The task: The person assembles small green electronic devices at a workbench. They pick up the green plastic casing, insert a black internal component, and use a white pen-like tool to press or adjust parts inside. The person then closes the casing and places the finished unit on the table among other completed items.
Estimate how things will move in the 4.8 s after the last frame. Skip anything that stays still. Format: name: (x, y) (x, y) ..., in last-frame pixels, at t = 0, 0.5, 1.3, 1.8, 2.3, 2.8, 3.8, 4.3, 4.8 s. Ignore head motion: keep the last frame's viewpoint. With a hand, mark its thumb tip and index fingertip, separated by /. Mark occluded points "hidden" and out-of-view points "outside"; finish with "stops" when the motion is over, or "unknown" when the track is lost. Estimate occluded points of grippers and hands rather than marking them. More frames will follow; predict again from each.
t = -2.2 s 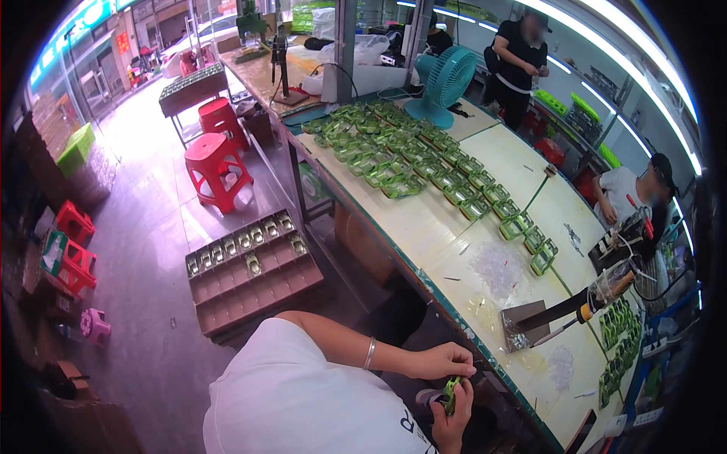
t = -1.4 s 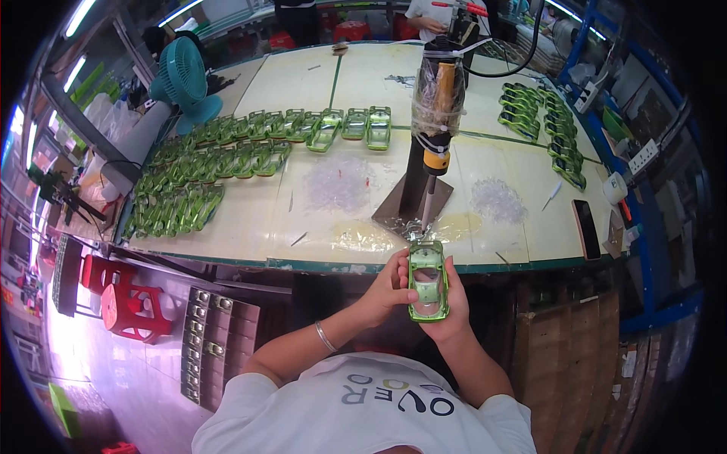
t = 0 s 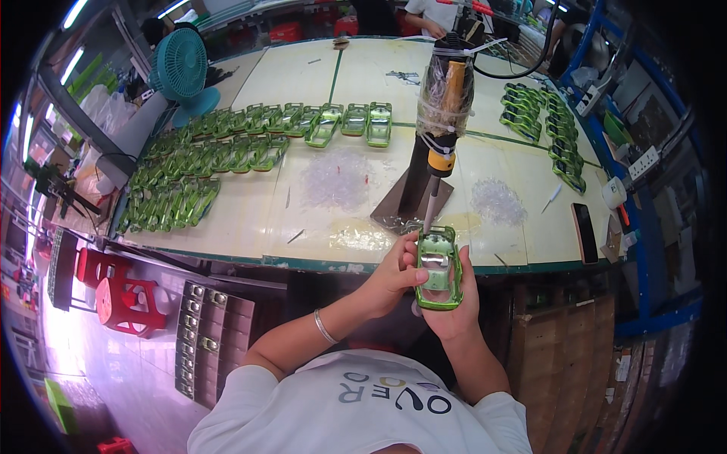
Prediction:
green toy car shell: (437, 268) (448, 267) (449, 259) (452, 258) (450, 259) (410, 313) (434, 326) (518, 167) (524, 143)
left hand: (428, 274)/(425, 234) (443, 277)/(423, 234) (434, 322)/(404, 238) (437, 327)/(407, 239) (436, 328)/(407, 239) (393, 323)/(397, 272) (405, 343)/(416, 305) (354, 278)/(352, 265) (375, 153)/(376, 145)
right hand: (466, 247)/(426, 239) (476, 248)/(440, 246) (467, 237)/(434, 247) (470, 237)/(437, 246) (467, 238)/(434, 247) (423, 321)/(415, 280) (439, 348)/(442, 311) (523, 184)/(524, 159) (517, 211)/(521, 195)

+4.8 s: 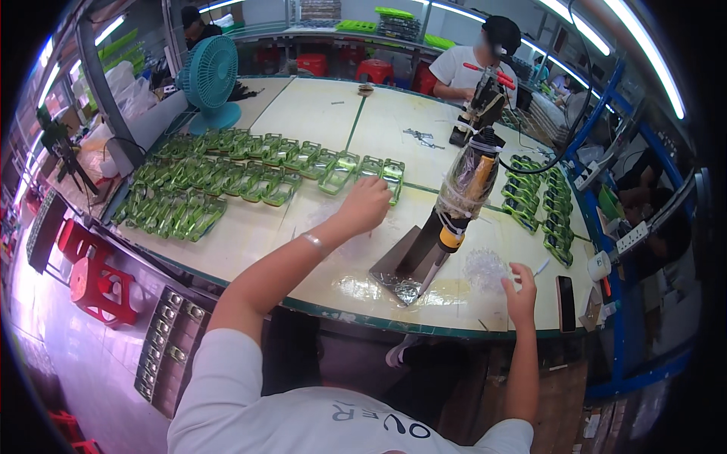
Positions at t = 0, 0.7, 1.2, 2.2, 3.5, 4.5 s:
green toy car shell: (391, 180) (344, 333) (374, 365) (406, 376) (421, 378) (386, 363)
left hand: (383, 208)/(386, 201) (341, 368)/(343, 356) (308, 251)/(306, 250) (325, 294)/(326, 290) (391, 388)/(408, 373) (371, 364)/(370, 337)
right hand: (506, 282)/(512, 267) (368, 329)/(342, 322) (383, 358)/(366, 348) (408, 367)/(398, 354) (396, 393)/(428, 353) (368, 384)/(403, 348)

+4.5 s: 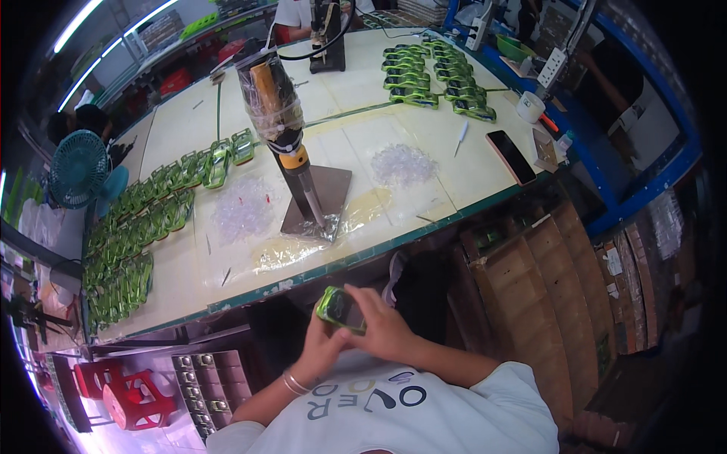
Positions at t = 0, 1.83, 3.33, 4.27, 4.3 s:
green toy car shell: (342, 310) (368, 350) (374, 358) stops
white pen-like tool: (461, 138) (445, 323) (444, 328) (443, 348) (443, 346)
left hand: (334, 316)/(320, 292) (384, 362)/(383, 338) (389, 368)/(387, 350) stops
right hand: (343, 337)/(352, 286) (404, 323)/(400, 353) (394, 329)/(400, 356) (385, 341)/(386, 358) (385, 340)/(386, 358)

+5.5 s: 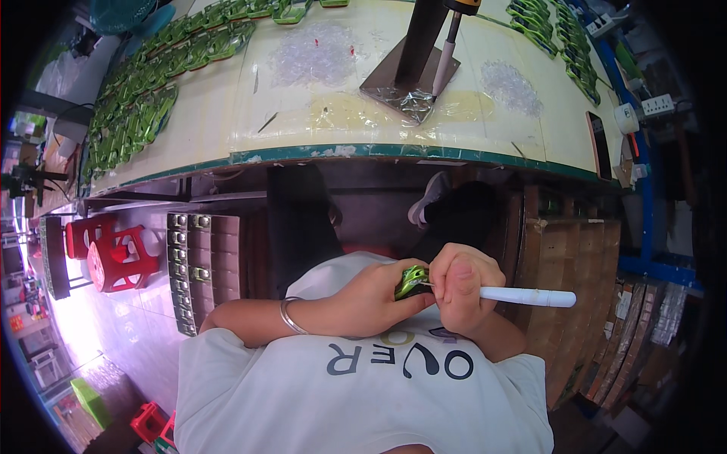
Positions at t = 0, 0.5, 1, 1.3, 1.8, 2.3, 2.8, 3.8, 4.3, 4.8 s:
green toy car shell: (412, 281) (415, 284) (412, 282) (414, 285) (413, 284) (415, 284) (415, 283) (386, 230) (409, 214) (424, 235)
white pen-like tool: (507, 295) (509, 292) (503, 296) (503, 293) (504, 295) (510, 288) (503, 300) (577, 116) stops
left hand: (430, 302)/(429, 277) (430, 303)/(431, 281) (429, 302)/(431, 275) (430, 306)/(433, 279) (429, 306)/(432, 279) (431, 305)/(435, 277) (432, 305)/(436, 277) (382, 204)/(389, 186) (277, 120)/(271, 117) (281, 107)/(278, 109)
right hand: (453, 262)/(444, 288) (457, 263)/(445, 290) (456, 266)/(441, 291) (452, 261)/(444, 289) (448, 263)/(443, 290) (469, 263)/(448, 294) (454, 265)/(446, 289) (441, 223)/(458, 169) (397, 256)/(407, 208) (412, 268)/(421, 226)

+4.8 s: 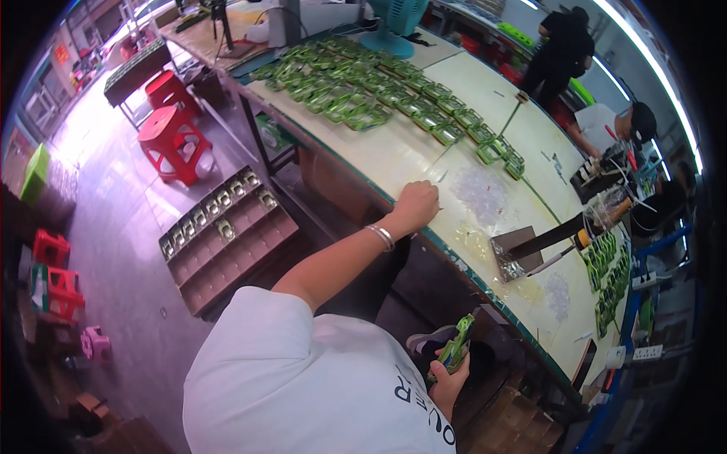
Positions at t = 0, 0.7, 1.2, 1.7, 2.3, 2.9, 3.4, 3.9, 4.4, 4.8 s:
green toy car shell: (454, 347) (414, 382) (432, 360) (447, 307) (445, 328) (453, 342) (439, 332) (413, 355) stops
left hand: (435, 202)/(431, 201) (432, 193)/(429, 190) (425, 194)/(430, 191) (430, 293)/(444, 283) (428, 329)/(439, 312) (437, 342)/(462, 328) (436, 309)/(444, 301) (424, 322)/(428, 330) (426, 321)/(430, 332) (431, 326)/(433, 337)
right hand: (433, 363)/(454, 341) (392, 395)/(414, 372) (406, 377)/(434, 356) (416, 336)/(456, 306) (416, 349)/(457, 322) (424, 362)/(462, 338) (420, 350)/(453, 333) (498, 451)/(517, 449) outside (547, 309)/(547, 308)

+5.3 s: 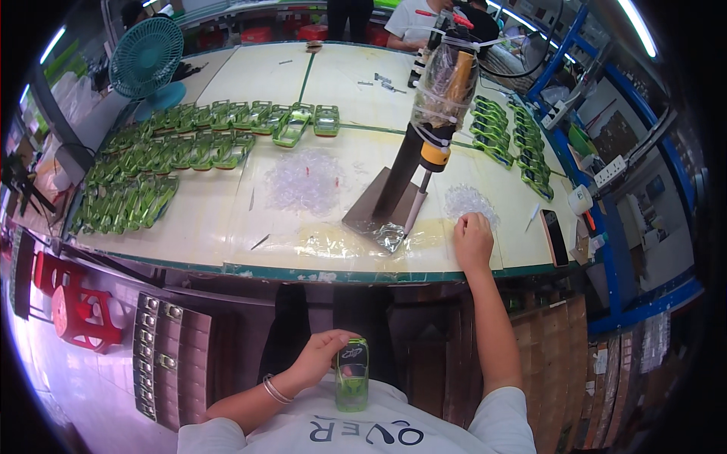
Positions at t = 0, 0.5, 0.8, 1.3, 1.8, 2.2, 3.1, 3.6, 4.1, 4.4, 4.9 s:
green toy car shell: (352, 373) (351, 380) (368, 364) (371, 362) (366, 365) (366, 362) (375, 351) (415, 281) (423, 277) (424, 277) (429, 277)
left hand: (345, 336)/(359, 340) (346, 344)/(362, 345) (368, 344)/(379, 336) (370, 344)/(382, 336) (369, 345)/(380, 338) (363, 337)/(374, 334) (355, 313)/(376, 305) (410, 296)/(397, 241) (416, 290)/(404, 234) (417, 286)/(407, 235) (420, 284)/(407, 240)
right hand: (462, 220)/(464, 222) (443, 289)/(440, 290) (398, 342)/(393, 344) (398, 343)/(394, 343) (391, 345)/(388, 337) (386, 343)/(385, 315) (382, 357)/(386, 313) (440, 254)/(396, 248) (452, 249)/(405, 241) (451, 248)/(406, 240) (460, 251)/(413, 243)

